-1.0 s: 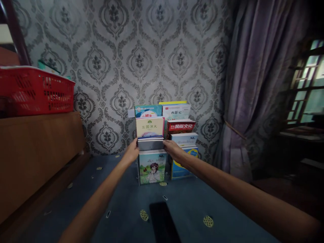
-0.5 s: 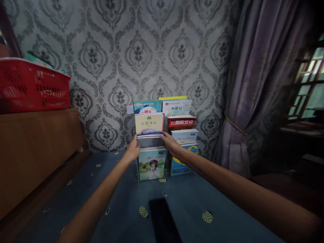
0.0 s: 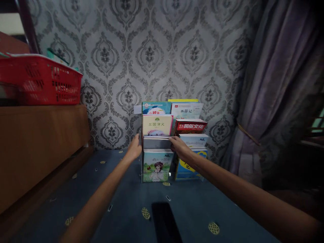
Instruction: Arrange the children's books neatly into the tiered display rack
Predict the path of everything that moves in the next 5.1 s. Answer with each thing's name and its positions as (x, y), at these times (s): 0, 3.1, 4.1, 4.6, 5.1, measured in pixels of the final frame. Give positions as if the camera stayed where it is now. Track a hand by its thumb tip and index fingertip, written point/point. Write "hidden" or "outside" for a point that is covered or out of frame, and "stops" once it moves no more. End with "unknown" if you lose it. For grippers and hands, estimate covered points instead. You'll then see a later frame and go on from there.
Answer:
left hand: (141, 147)/(141, 134) (141, 147)/(148, 138) (143, 148)/(147, 134) (141, 147)/(146, 133) (143, 140)/(148, 127)

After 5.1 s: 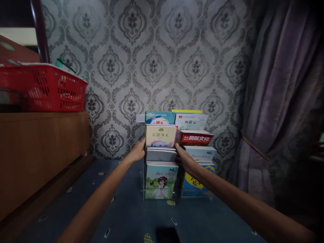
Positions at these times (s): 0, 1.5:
left hand: (146, 151)/(151, 137) (141, 150)/(138, 134)

